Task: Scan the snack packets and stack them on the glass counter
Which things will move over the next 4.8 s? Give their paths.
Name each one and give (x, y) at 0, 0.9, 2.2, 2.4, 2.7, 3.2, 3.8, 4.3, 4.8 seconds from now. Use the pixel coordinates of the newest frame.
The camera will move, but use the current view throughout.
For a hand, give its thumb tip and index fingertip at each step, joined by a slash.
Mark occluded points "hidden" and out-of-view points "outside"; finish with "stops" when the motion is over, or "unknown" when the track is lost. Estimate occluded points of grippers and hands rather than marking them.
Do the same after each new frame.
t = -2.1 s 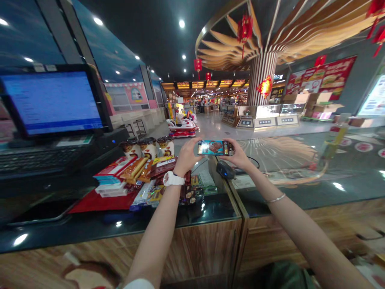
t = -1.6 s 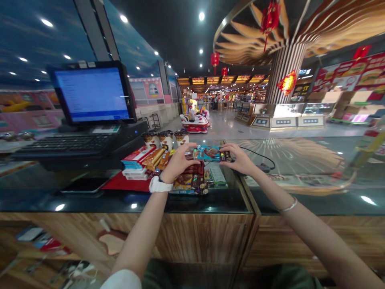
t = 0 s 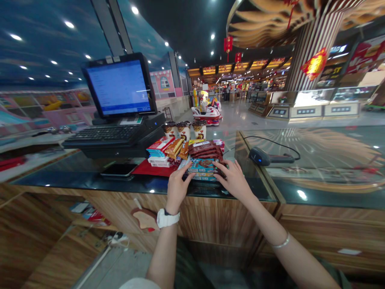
left hand: (194, 173)/(192, 163) (251, 157)/(249, 149) (258, 161)/(252, 149) (257, 160)/(252, 149) (252, 156)/(249, 144) (208, 164)/(207, 155) (198, 176)/(187, 158) (199, 176)/(188, 159) (195, 174)/(192, 162)
right hand: (216, 174)/(212, 163) (239, 123)/(240, 124) (236, 134)/(235, 134) (242, 130)/(238, 124) (247, 133)/(244, 122) (229, 167)/(226, 152) (216, 178)/(216, 157) (219, 178)/(216, 161) (219, 178)/(214, 163)

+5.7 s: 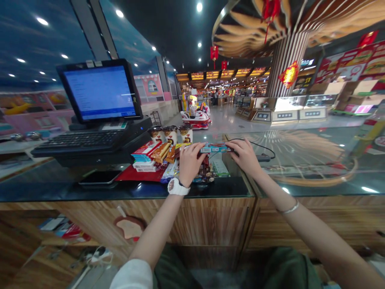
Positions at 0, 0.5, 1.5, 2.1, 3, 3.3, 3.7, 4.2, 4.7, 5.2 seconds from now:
blue chocolate snack box: (214, 149) (229, 132) (220, 132) (214, 133) (215, 134) (215, 134) (215, 133) (215, 133) (216, 133) (223, 136)
black handheld barcode scanner: (260, 158) (260, 158) (243, 152) (251, 132) (243, 137) (243, 137) (241, 140) (232, 148) (230, 155) (232, 152)
left hand: (205, 153)/(206, 146) (219, 137)/(222, 133) (211, 136)/(212, 133) (206, 137)/(208, 134) (208, 138)/(209, 136) (208, 139)/(209, 136) (208, 138)/(209, 136) (208, 137)/(209, 134) (208, 138)/(210, 135) (213, 140)/(215, 137)
right hand: (230, 152)/(223, 145) (240, 136)/(236, 132) (251, 166)/(240, 155) (244, 145)/(243, 138) (237, 149)/(238, 148) (238, 149)/(238, 147) (238, 150)/(235, 141) (236, 157)/(231, 148) (234, 164)/(229, 154) (238, 143)/(238, 136)

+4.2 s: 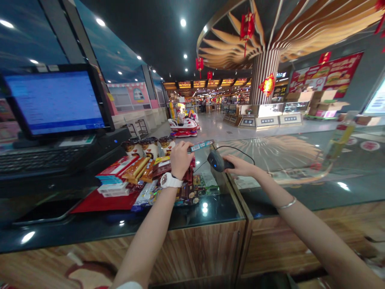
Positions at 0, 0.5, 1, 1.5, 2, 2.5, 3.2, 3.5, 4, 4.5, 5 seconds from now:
blue chocolate snack box: (199, 146) (201, 146) (209, 149) (214, 153) (246, 144) (282, 152) (286, 157) (285, 153) (283, 149) stops
left hand: (192, 151)/(193, 147) (193, 152)/(194, 148) (198, 154)/(199, 151) (203, 157)/(205, 154) (236, 165)/(239, 152) (271, 165)/(276, 156) (276, 162)/(278, 158) (277, 163)/(280, 159) (276, 163)/(276, 162) stops
right hand: (224, 171)/(218, 161) (223, 178)/(217, 167) (225, 157)/(224, 148) (226, 155)/(222, 150) (256, 150)/(252, 147) (294, 155)/(289, 153) (293, 163)/(286, 157) (288, 165)/(282, 158) (277, 158)/(276, 149) (282, 162)/(284, 153) (281, 160)/(284, 152)

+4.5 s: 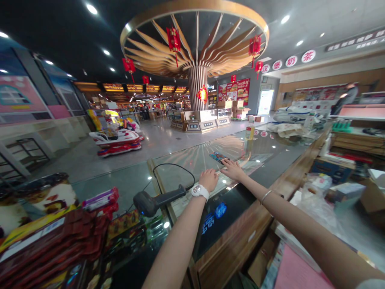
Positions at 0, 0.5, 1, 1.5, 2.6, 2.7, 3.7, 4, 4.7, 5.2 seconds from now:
yellow chocolate snack box: (62, 279) (62, 279) (62, 279) (62, 279) (62, 279) (62, 279) (62, 279) (62, 279) (62, 279) outside
left hand: (216, 175)/(216, 174) (217, 175)/(216, 174) (217, 175)/(216, 173) (217, 175)/(216, 173) (215, 171)/(210, 161) (212, 170)/(207, 160) (130, 273)/(131, 242) outside outside outside
right hand: (221, 170)/(221, 160) (220, 169)/(221, 160) (222, 171)/(222, 161) (221, 168)/(220, 159) (218, 165)/(218, 153) (218, 165)/(215, 154) (148, 259)/(137, 231) outside/(90, 287) outside outside

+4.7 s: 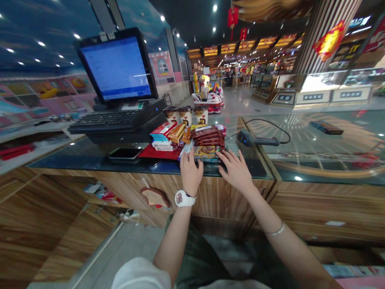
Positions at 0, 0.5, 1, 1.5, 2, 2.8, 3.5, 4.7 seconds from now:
yellow chocolate snack box: (206, 152) (206, 151) (213, 138) (233, 119) (236, 115) (226, 106) (237, 110) (229, 109)
black handheld barcode scanner: (253, 140) (253, 140) (253, 140) (253, 140) (253, 140) (253, 140) (245, 137) (249, 122)
left hand: (197, 160)/(194, 149) (196, 159)/(196, 151) (207, 143)/(207, 135) (224, 121)/(226, 114) (229, 116)/(231, 111) (218, 111)/(217, 106) (228, 111)/(229, 107) (222, 112)/(222, 110)
right hand: (220, 165)/(217, 152) (220, 166)/(217, 152) (237, 148)/(232, 139) (250, 122)/(244, 117) (254, 113)/(249, 109) (250, 127)/(250, 115) (251, 145)/(245, 139) (246, 132)/(247, 126)

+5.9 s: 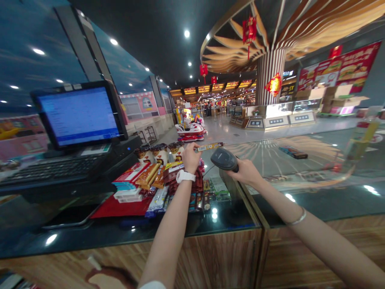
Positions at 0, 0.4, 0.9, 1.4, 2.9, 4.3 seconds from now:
yellow chocolate snack box: (208, 147) (208, 145) (211, 145) (211, 146) (248, 149) (291, 138)
black handheld barcode scanner: (226, 161) (225, 161) (224, 169) (224, 171) (233, 166) (233, 166)
left hand: (200, 151)/(200, 149) (200, 150)/(199, 148) (203, 150)/(202, 148) (204, 150)/(203, 147) (232, 152)/(236, 151) (285, 149)/(291, 140)
right hand: (226, 171)/(226, 163) (227, 171)/(226, 160) (228, 178)/(225, 166) (227, 178)/(224, 165) (254, 157)/(253, 152) (294, 143)/(300, 140)

